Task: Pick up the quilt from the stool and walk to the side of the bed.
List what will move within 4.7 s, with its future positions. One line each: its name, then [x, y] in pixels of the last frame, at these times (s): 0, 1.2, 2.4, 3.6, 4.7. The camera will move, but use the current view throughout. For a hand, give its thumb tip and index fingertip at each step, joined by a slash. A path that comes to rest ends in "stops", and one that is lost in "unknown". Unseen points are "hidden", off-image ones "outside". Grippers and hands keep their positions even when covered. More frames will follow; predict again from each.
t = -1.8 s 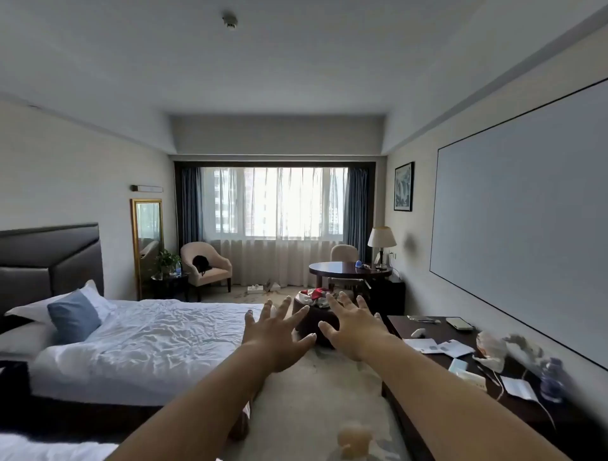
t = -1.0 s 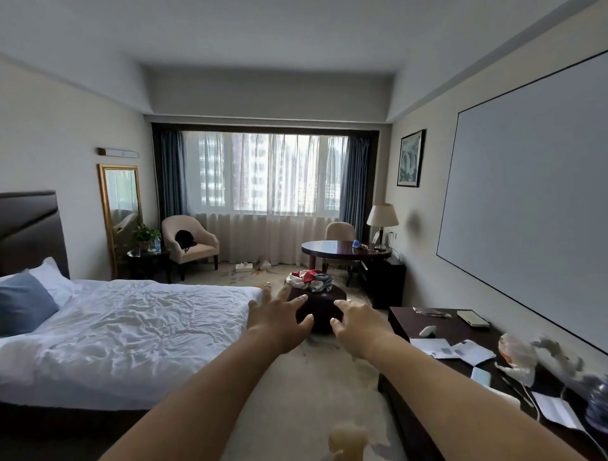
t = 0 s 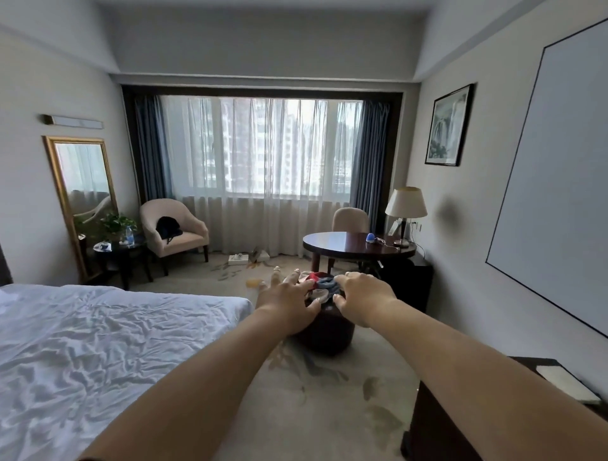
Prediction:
blue-grey quilt with red border: [320, 284] [320, 284] [320, 284] [313, 278] [290, 230]
left hand: [321, 298]/[312, 276] [310, 214]/[308, 209] [316, 231]/[315, 231] [311, 277]/[312, 279] [267, 218]/[267, 216]
right hand: [333, 294]/[336, 280] [311, 214]/[313, 212] [319, 227]/[320, 227] [317, 279]/[320, 277] [276, 213]/[275, 211]

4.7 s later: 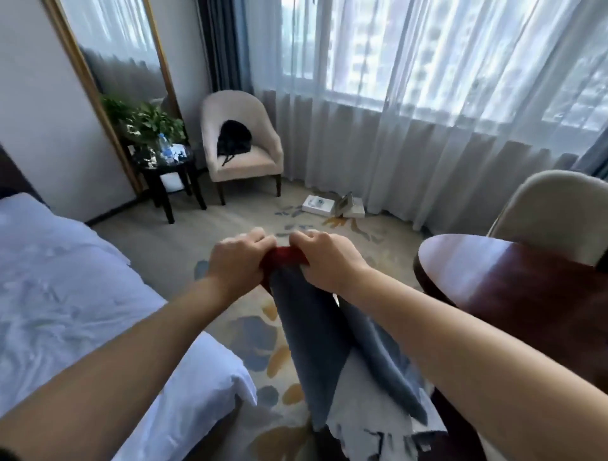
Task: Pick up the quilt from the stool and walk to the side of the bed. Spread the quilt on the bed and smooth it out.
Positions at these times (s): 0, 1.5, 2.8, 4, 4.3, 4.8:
blue-grey quilt with red border: [337, 347] outside outside outside outside outside
left hand: [265, 262]/[267, 255] outside outside outside outside outside
right hand: [300, 259]/[298, 247] outside outside outside outside outside

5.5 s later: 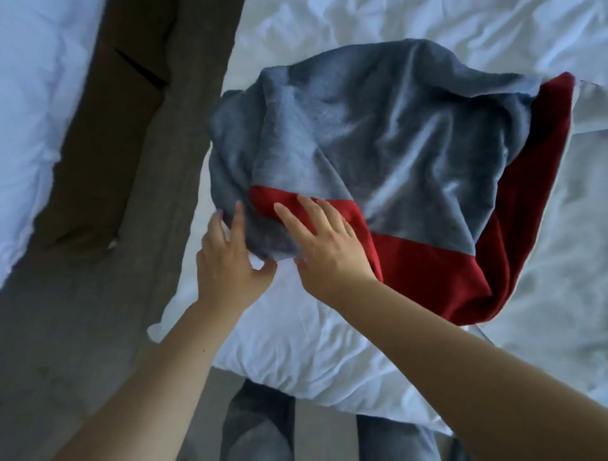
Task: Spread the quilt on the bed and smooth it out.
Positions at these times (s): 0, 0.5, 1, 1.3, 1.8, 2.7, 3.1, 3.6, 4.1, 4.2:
blue-grey quilt with red border: [409, 190] [377, 194] [325, 197] [329, 199] [325, 203] [272, 234] [262, 221] [260, 188] [264, 181] [277, 181]
left hand: [276, 256]/[240, 204] [262, 227]/[261, 226] [192, 224]/[178, 194] [248, 292]/[250, 278] [138, 260]/[151, 255] [178, 240]/[182, 229] [183, 250]/[177, 231] [171, 243]/[169, 225] [188, 256]/[183, 239] [195, 259]/[196, 237]
right hand: [301, 256]/[283, 201] [293, 253]/[262, 222] [241, 241]/[234, 189] [270, 225]/[243, 179] [272, 273]/[273, 278] [208, 171]/[200, 137] [204, 145]/[218, 145] [220, 104]/[220, 60] [188, 244]/[202, 213] [217, 244]/[220, 222]

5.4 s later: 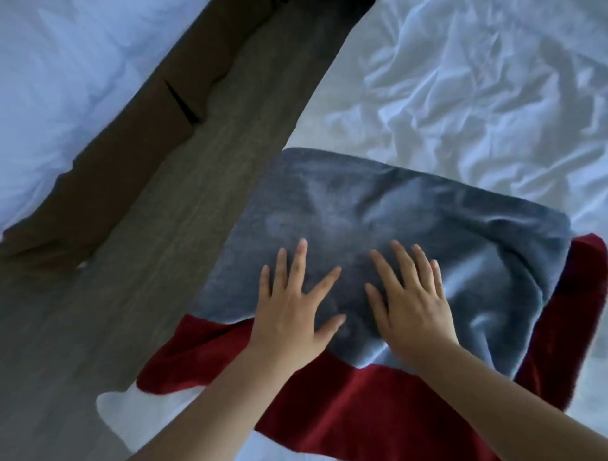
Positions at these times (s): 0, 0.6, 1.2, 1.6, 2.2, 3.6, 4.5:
blue-grey quilt with red border: [409, 299] [440, 296] [469, 300] [469, 309] [486, 348] [547, 352] [516, 394]
left hand: [341, 314]/[336, 265] [449, 260]/[430, 219] [451, 287]/[449, 240] outside/[454, 395] outside [582, 383]/outside [583, 352]/[550, 347]
right hand: [371, 286]/[378, 255] [472, 201]/[475, 202] [451, 269]/[462, 236] [464, 393]/[475, 350] outside outside/[605, 300] [588, 435]/[572, 417]

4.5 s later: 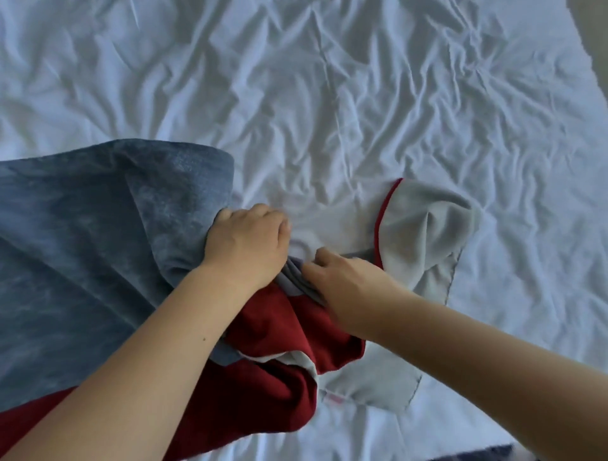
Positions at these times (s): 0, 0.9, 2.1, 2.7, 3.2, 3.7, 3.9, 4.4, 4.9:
blue-grey quilt with red border: [242, 299] [205, 326] [280, 220] [229, 249] [240, 224] [242, 226] [246, 233] [247, 227] [294, 222]
left hand: [283, 217]/[279, 225] [270, 265]/[276, 252] [274, 202]/[273, 172] [173, 196]/[175, 176] [178, 169]/[162, 141] [250, 319]/[234, 279] [282, 338]/[249, 292] [284, 332]/[243, 288] [358, 317]/[327, 290]
right hand: [321, 286]/[310, 278] [329, 267]/[318, 261] [294, 203]/[291, 169] [211, 171]/[204, 165] [218, 145]/[214, 123] [247, 294]/[237, 256] [259, 300]/[246, 266] [255, 298]/[237, 266] [356, 309]/[322, 277]

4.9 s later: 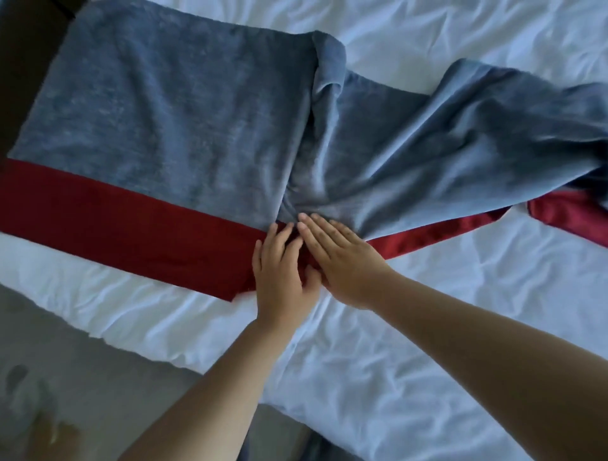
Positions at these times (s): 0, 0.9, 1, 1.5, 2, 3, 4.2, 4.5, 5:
blue-grey quilt with red border: [313, 166] [349, 218] [349, 223] [348, 228] [363, 223] [364, 196] [350, 195] [387, 197] [418, 212]
left hand: [312, 271]/[304, 237] [330, 348]/[341, 345] [347, 361]/[345, 358] [343, 270]/[338, 234] [373, 189]/[343, 153] [392, 199]/[367, 149] [409, 255]/[408, 220] [400, 258]/[397, 228] [473, 331]/[468, 297]
right hand: [315, 264]/[307, 224] [392, 361]/[389, 348] [407, 394]/[396, 384] [383, 226]/[373, 221] [363, 145]/[366, 125] [343, 139]/[329, 83] [439, 239]/[435, 201] [461, 276]/[453, 240] [522, 281]/[499, 269]

